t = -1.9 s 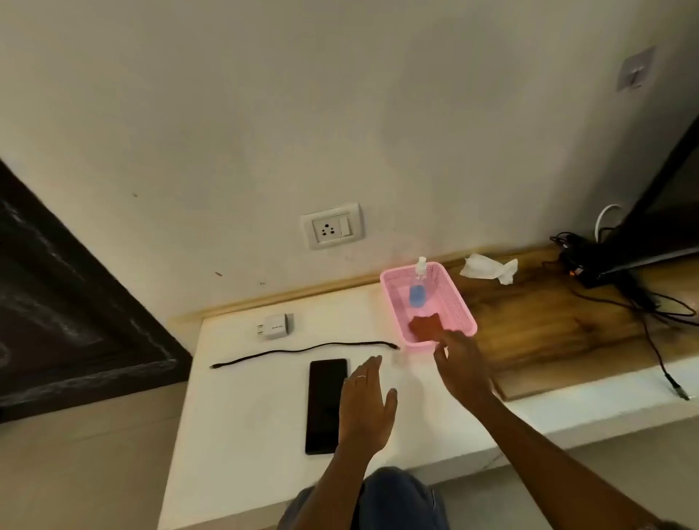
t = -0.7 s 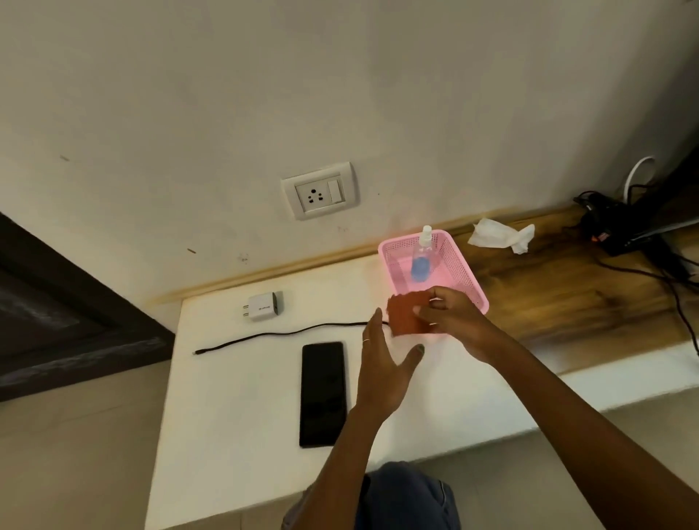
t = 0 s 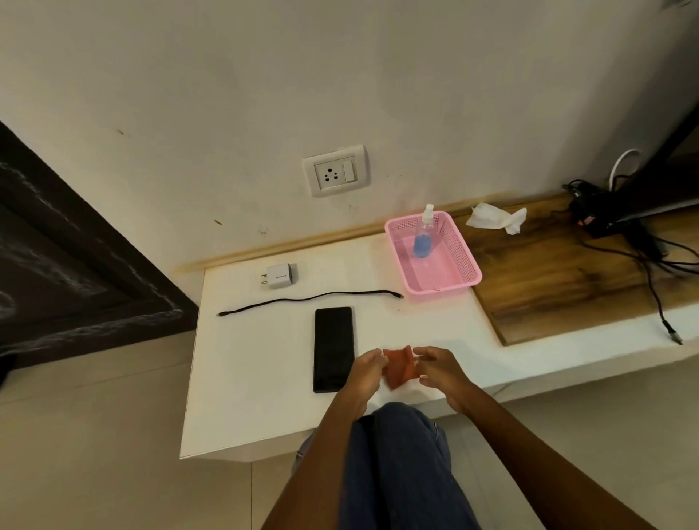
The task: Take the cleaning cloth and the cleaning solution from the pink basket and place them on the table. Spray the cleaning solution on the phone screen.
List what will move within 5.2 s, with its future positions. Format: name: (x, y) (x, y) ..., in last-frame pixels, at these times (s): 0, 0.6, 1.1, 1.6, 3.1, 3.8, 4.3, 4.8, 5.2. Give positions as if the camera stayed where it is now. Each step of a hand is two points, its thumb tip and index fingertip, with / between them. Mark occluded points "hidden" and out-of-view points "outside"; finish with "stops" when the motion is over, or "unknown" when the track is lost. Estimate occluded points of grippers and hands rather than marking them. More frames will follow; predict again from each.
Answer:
clear spray bottle of blue solution: (424, 234) (424, 234) (427, 223) (421, 228) (369, 334) (351, 331) (333, 403) outside outside
black smartphone: (333, 349) (333, 349) (333, 349) (333, 349) (343, 351) (327, 349) (304, 359) (294, 386) (296, 392)
left hand: (386, 357)/(382, 352) (416, 279)/(400, 263) (430, 237)/(414, 224) (423, 240)/(409, 223) (319, 334)/(326, 342) (296, 343)/(310, 344) (268, 359)/(315, 349) (228, 400)/(301, 369) (228, 405)/(295, 384)
right hand: (415, 366)/(414, 352) (435, 266)/(432, 266) (428, 232)/(433, 224) (414, 238)/(424, 225) (364, 341)/(378, 321) (346, 336)/(359, 302) (332, 349)/(348, 297) (341, 422)/(316, 383) (284, 448)/(278, 367)

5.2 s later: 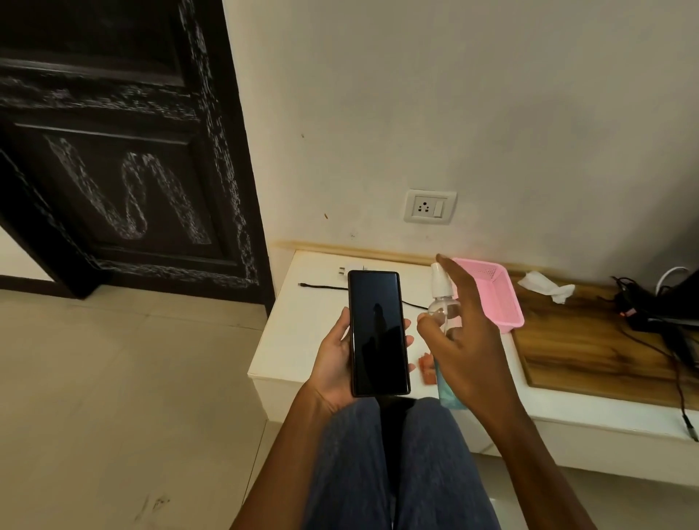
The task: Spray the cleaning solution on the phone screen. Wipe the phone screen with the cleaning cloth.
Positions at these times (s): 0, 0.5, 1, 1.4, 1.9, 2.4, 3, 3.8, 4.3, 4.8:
small orange cleaning cloth: (428, 369) (428, 369) (428, 369) (428, 369) (428, 369) (428, 369) (428, 369) (430, 367) (441, 353) (453, 348)
clear spray bottle of blue solution: (443, 326) (442, 319) (436, 356) (428, 360) (413, 337) (403, 328) (401, 328) (408, 326) (408, 326) hidden
black smartphone: (378, 332) (380, 336) (363, 326) (359, 320) (361, 327) (364, 328) (370, 332) (372, 342) (383, 348) (389, 363)
left hand: (351, 309)/(393, 314) (352, 312)/(393, 320) (338, 306)/(378, 310) (336, 300)/(376, 302) (337, 306)/(376, 312) (345, 305)/(380, 312) (354, 308)/(387, 318) (357, 318)/(389, 331) (367, 321)/(403, 333) (372, 335)/(411, 349)
right hand: (415, 313)/(438, 259) (422, 312)/(445, 262) (414, 354)/(432, 305) (404, 356)/(426, 312) (404, 338)/(434, 303) (394, 339)/(407, 329) (392, 349)/(402, 325) (429, 370)/(441, 363) (440, 357)/(451, 351) (453, 334)/(462, 328)

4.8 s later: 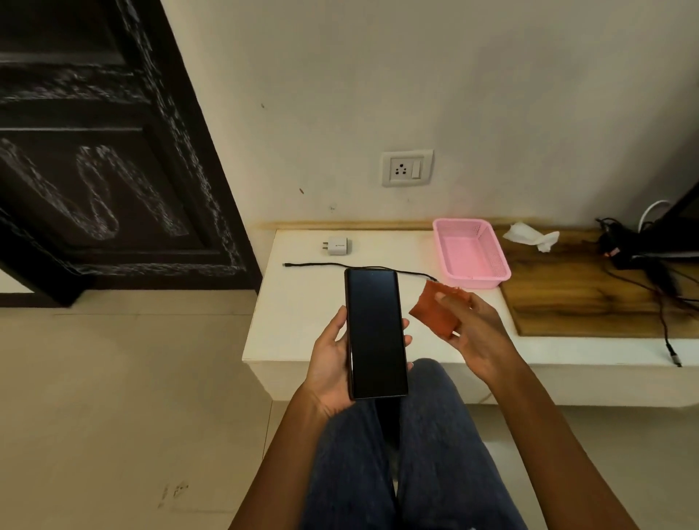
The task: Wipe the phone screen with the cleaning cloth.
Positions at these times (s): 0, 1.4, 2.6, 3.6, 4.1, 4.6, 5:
black smartphone: (376, 332) (393, 337) (399, 333) stops
left hand: (355, 306)/(396, 316) (361, 304)/(407, 318) (365, 302)/(407, 315) (367, 300)/(408, 311) stops
right hand: (437, 296)/(446, 288) (418, 314)/(415, 281) (431, 311)/(416, 276) (416, 311)/(400, 284) (426, 308)/(410, 276) (413, 310)/(395, 283) (415, 317)/(395, 283)

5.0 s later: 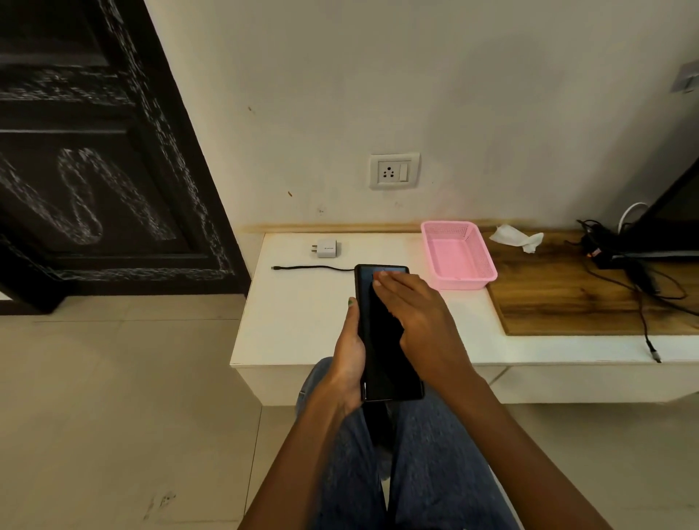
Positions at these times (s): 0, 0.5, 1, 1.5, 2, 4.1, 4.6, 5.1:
black smartphone: (388, 332) (392, 342) (391, 342) (385, 343) (390, 343) (373, 344) (373, 340) (369, 337)
left hand: (357, 300)/(396, 308) (365, 305)/(402, 314) (371, 307)/(410, 316) (368, 306)/(405, 314) (379, 307)/(413, 312) (352, 305)/(395, 314) (352, 305)/(396, 313) (346, 301)/(394, 315)
right hand: (403, 318)/(383, 285) (404, 319)/(387, 287) (389, 311)/(379, 283) (383, 321)/(370, 292) (390, 306)/(377, 282) (382, 343)/(361, 316) (377, 337)/(364, 312) (376, 340)/(363, 314)

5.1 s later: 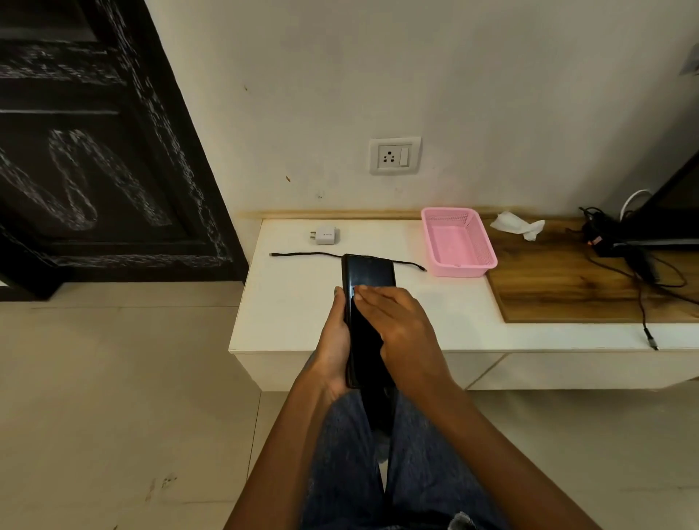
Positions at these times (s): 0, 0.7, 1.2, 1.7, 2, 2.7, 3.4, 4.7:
left hand: (345, 286)/(394, 301) (331, 290)/(382, 300) (328, 287)/(377, 296) (326, 288)/(378, 298) (335, 286)/(387, 297) (327, 291)/(378, 305) (327, 290)/(380, 310) (335, 292)/(390, 312)
right hand: (375, 325)/(362, 299) (402, 316)/(386, 290) (398, 314)/(384, 289) (401, 329)/(384, 300) (407, 291)/(391, 270) (407, 329)/(385, 296) (397, 337)/(376, 309) (383, 354)/(363, 336)

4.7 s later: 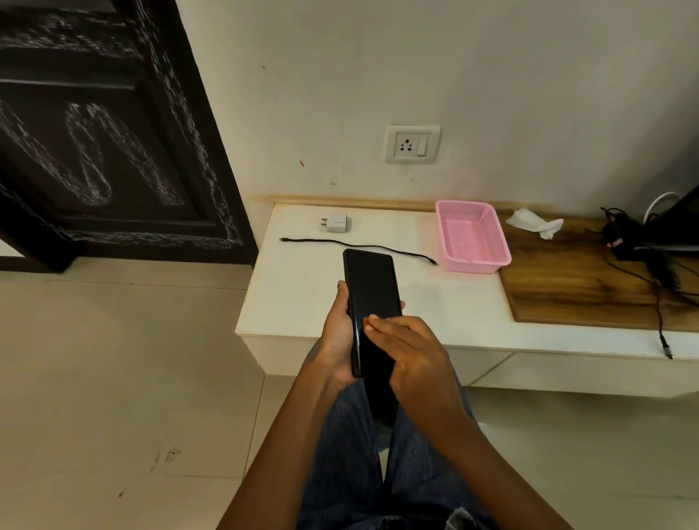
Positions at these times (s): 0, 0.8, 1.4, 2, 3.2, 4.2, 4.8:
black smartphone: (374, 310) (373, 308) (363, 312) (361, 313) (359, 311) (348, 309) (349, 310)
left hand: (345, 281)/(400, 304) (350, 284)/(396, 306) (337, 286)/(385, 301) (334, 285)/(384, 302) (329, 285)/(387, 297) (317, 285)/(375, 291) (313, 289)/(370, 290)
right hand: (391, 346)/(371, 326) (372, 331)/(363, 319) (368, 356)/(352, 342) (376, 353)/(358, 341) (379, 335)/(373, 322) (385, 333)/(382, 319) (356, 363)/(348, 360)

